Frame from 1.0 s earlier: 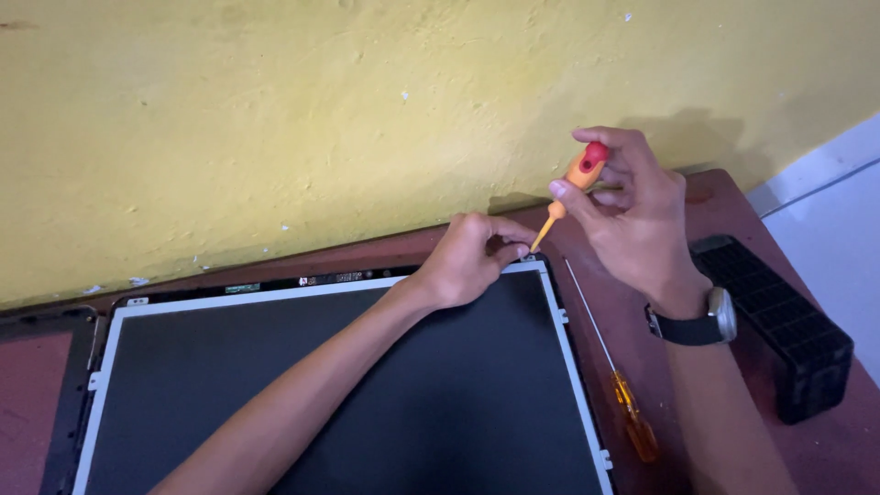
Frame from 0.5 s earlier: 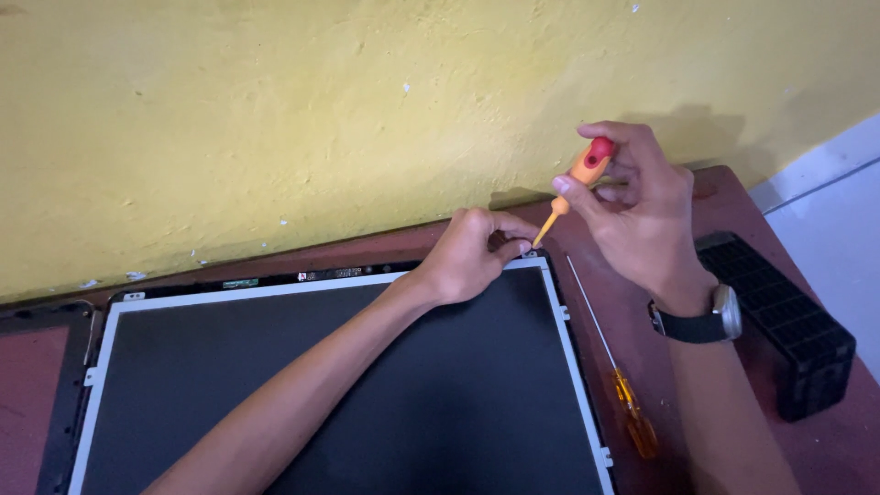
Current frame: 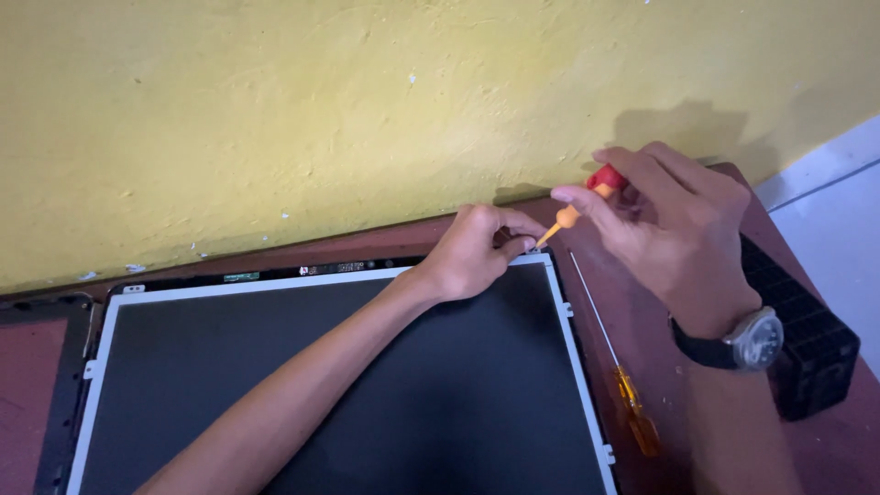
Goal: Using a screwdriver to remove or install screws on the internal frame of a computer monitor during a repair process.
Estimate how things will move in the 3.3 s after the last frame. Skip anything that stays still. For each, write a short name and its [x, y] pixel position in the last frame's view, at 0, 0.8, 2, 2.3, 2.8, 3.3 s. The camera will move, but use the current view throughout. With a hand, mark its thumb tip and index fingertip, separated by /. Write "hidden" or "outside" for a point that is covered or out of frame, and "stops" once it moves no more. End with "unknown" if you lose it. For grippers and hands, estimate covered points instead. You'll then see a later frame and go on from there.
left hand: [533, 242]/[552, 235] [577, 231]/[597, 197] [585, 223]/[596, 201] [590, 235]/[588, 203] [587, 228]/[591, 204] [588, 226]/[592, 194]
right hand: [550, 194]/[598, 166] [580, 199]/[562, 157] [624, 173]/[580, 178] [577, 184]/[588, 176] [593, 188]/[581, 174] [621, 194]/[579, 175]

